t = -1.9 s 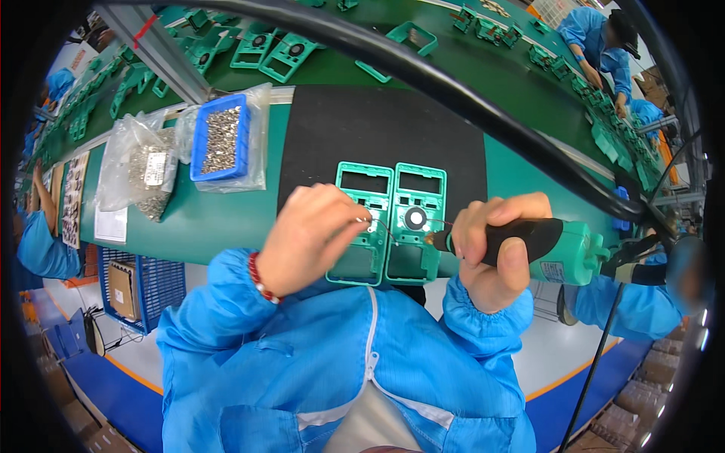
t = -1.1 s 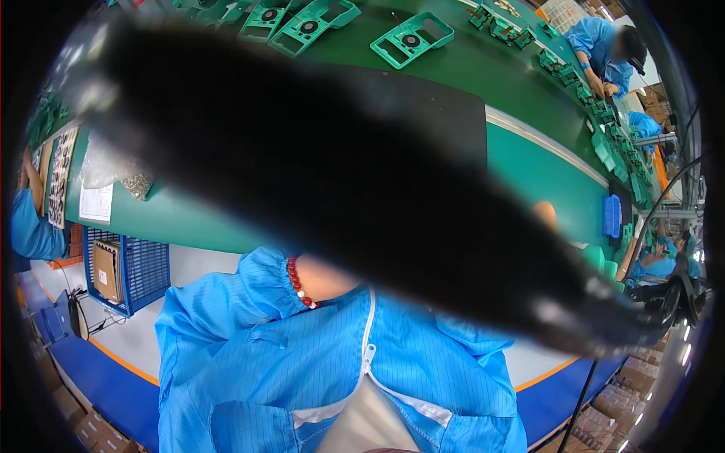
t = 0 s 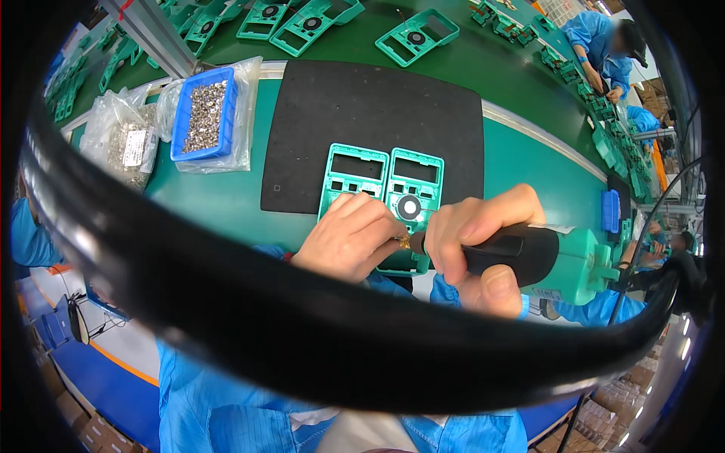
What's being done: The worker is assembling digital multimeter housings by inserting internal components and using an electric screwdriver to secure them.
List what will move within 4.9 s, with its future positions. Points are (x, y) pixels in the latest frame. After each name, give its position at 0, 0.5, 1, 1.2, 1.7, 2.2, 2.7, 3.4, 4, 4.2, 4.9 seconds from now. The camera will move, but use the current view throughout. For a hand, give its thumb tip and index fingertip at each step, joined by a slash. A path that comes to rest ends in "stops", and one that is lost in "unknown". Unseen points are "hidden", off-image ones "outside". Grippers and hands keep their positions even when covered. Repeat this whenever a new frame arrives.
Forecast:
green and black electric screwdriver: (542, 258) (532, 240) (489, 198) (484, 195) (472, 183) (542, 197) (553, 220) (557, 235) (553, 266) (551, 270) (553, 283)
left hand: (393, 250)/(398, 235) (394, 238)/(390, 209) (386, 280)/(387, 274) (386, 279)/(387, 276) (388, 281)/(389, 277) (369, 230)/(368, 217) (211, 127)/(206, 123) (381, 244)/(388, 234) (398, 257)/(397, 244) (398, 258)/(399, 246) (406, 261)/(409, 249)
right hand: (460, 291)/(475, 224) (464, 229)/(465, 193) (434, 189)/(442, 167) (428, 189)/(437, 165) (407, 181)/(422, 166) (496, 203)/(530, 144) (521, 206)/(543, 176) (491, 216)/(510, 187) (467, 265)/(494, 218) (463, 271)/(490, 224) (473, 292)/(500, 230)

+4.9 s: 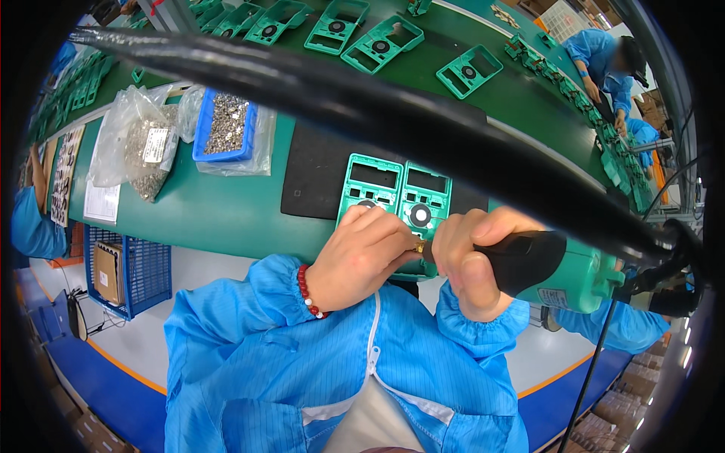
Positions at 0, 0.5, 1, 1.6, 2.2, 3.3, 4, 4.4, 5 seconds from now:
green and black electric screwdriver: (544, 267) (531, 247) (513, 190) (517, 186) (516, 200) (595, 147) stops
green multimeter housing: (368, 204) (368, 204) (368, 204) (368, 204) (368, 204) (368, 204) (546, 147) (536, 105) (550, 110)
green multimeter housing: (421, 216) (421, 216) (421, 216) (421, 216) (421, 216) (421, 216) (567, 168) (562, 115) (567, 125)
left hand: (413, 260)/(416, 248) (412, 257)/(420, 236) (381, 289)/(390, 271) (386, 289)/(392, 275) (391, 287)/(388, 279) (373, 227)/(379, 217) (344, 199)/(351, 188) (341, 201)/(351, 190) (355, 60)/(357, 54)
right hand: (474, 267)/(495, 219) (451, 242)/(477, 212) (453, 176)/(468, 167) (450, 175)/(465, 168) (439, 181)/(453, 177) (376, 297)/(386, 274) (538, 170)/(545, 168) (537, 125)/(546, 118) (486, 179)/(490, 161)

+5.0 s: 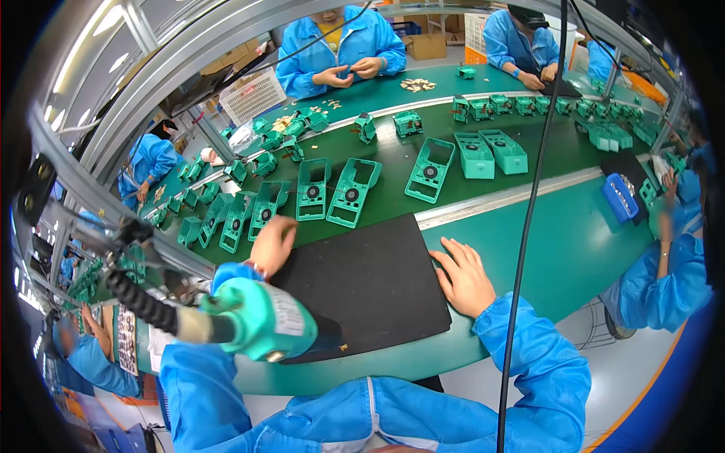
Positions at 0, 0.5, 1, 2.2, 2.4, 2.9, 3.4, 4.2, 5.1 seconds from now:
green multimeter housing: (267, 208) (269, 198) (257, 212) (311, 359) (313, 359) (310, 361) (311, 358) (311, 350) (286, 355)
green multimeter housing: (313, 189) (313, 189) (289, 210) (352, 351) (356, 351) (356, 350) (358, 347) (365, 343) (348, 346)
left hand: (294, 231)/(294, 224) (301, 178)/(291, 181) (284, 198)/(270, 194) (335, 391)/(327, 386) (334, 391)/(334, 386) (336, 394)/(335, 387) (335, 408)/(349, 397) (346, 399)/(353, 388) (245, 316)/(240, 308)

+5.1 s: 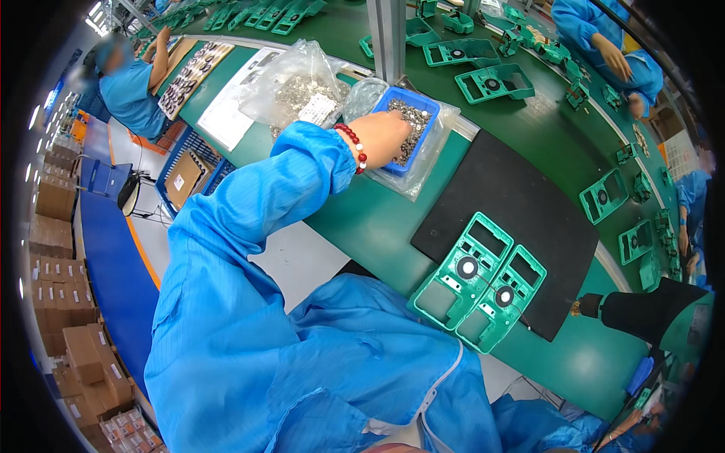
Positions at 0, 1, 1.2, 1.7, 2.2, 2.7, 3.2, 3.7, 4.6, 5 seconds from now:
green and black electric screwdriver: (663, 317) (663, 317) (663, 317) (663, 326) (590, 371) (579, 370) (581, 353) (556, 339) (549, 328) (546, 321)
left hand: (396, 154)/(396, 140) (416, 143)/(401, 145) (419, 182)/(409, 183) (469, 299)/(475, 292) (476, 310)/(479, 302) (472, 309)/(480, 302) (409, 144)/(404, 131) (411, 139)/(403, 133) (452, 297)/(458, 281) (453, 292)/(460, 281)

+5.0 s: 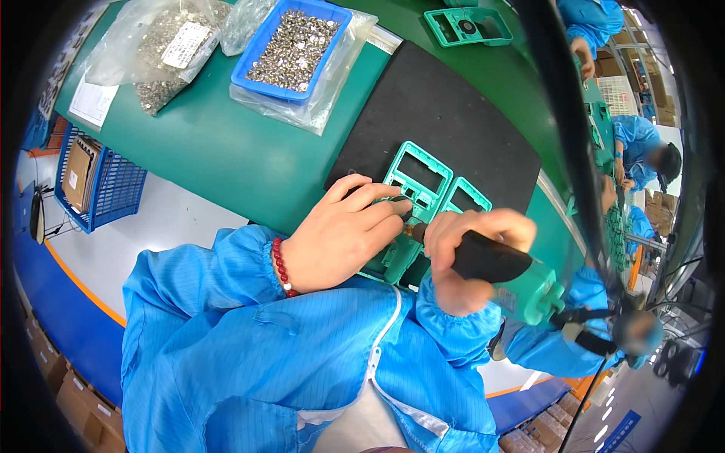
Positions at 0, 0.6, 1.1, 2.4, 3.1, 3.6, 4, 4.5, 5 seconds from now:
green and black electric screwdriver: (504, 270) (526, 344) (516, 352) (528, 241) (522, 235) (522, 238) (574, 287) (556, 318) (553, 318)
left hand: (385, 240)/(392, 226) (397, 257)/(399, 246) (398, 255)/(400, 247) (326, 84)/(330, 74) (397, 280)/(410, 267) (400, 277)/(409, 265) (392, 242)/(403, 237) (396, 241)/(406, 218) (398, 244)/(408, 209)
right hand: (491, 304)/(482, 217) (495, 407)/(509, 318) (482, 419)/(497, 330) (534, 251)/(512, 198) (503, 242)/(493, 192) (518, 280)/(525, 177) (581, 318)/(578, 239) (564, 353)/(543, 279) (542, 360)/(530, 278)

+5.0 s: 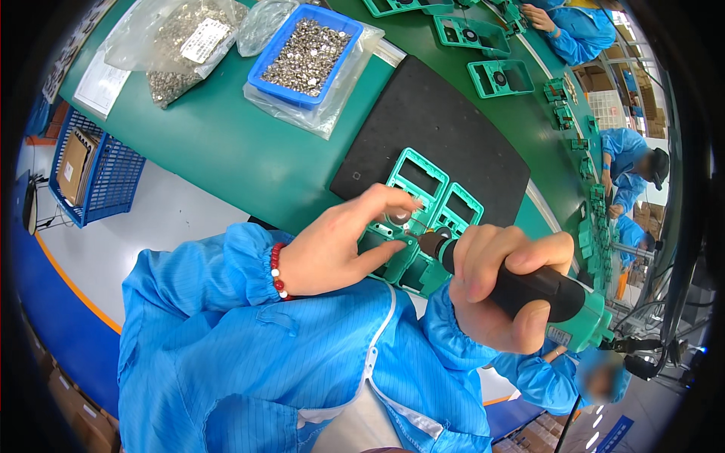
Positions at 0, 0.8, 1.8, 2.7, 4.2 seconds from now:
green and black electric screwdriver: (546, 297) (494, 217) (507, 227) (583, 294) (564, 314)
left hand: (398, 242)/(408, 209) (381, 279)/(405, 268) (380, 279)/(404, 268) (305, 71)/(302, 66) (432, 263)/(444, 258)
right hand: (541, 329)/(524, 260) (456, 212)/(448, 186) (441, 209)/(495, 174) (576, 311)/(580, 245) (513, 294)/(535, 271)

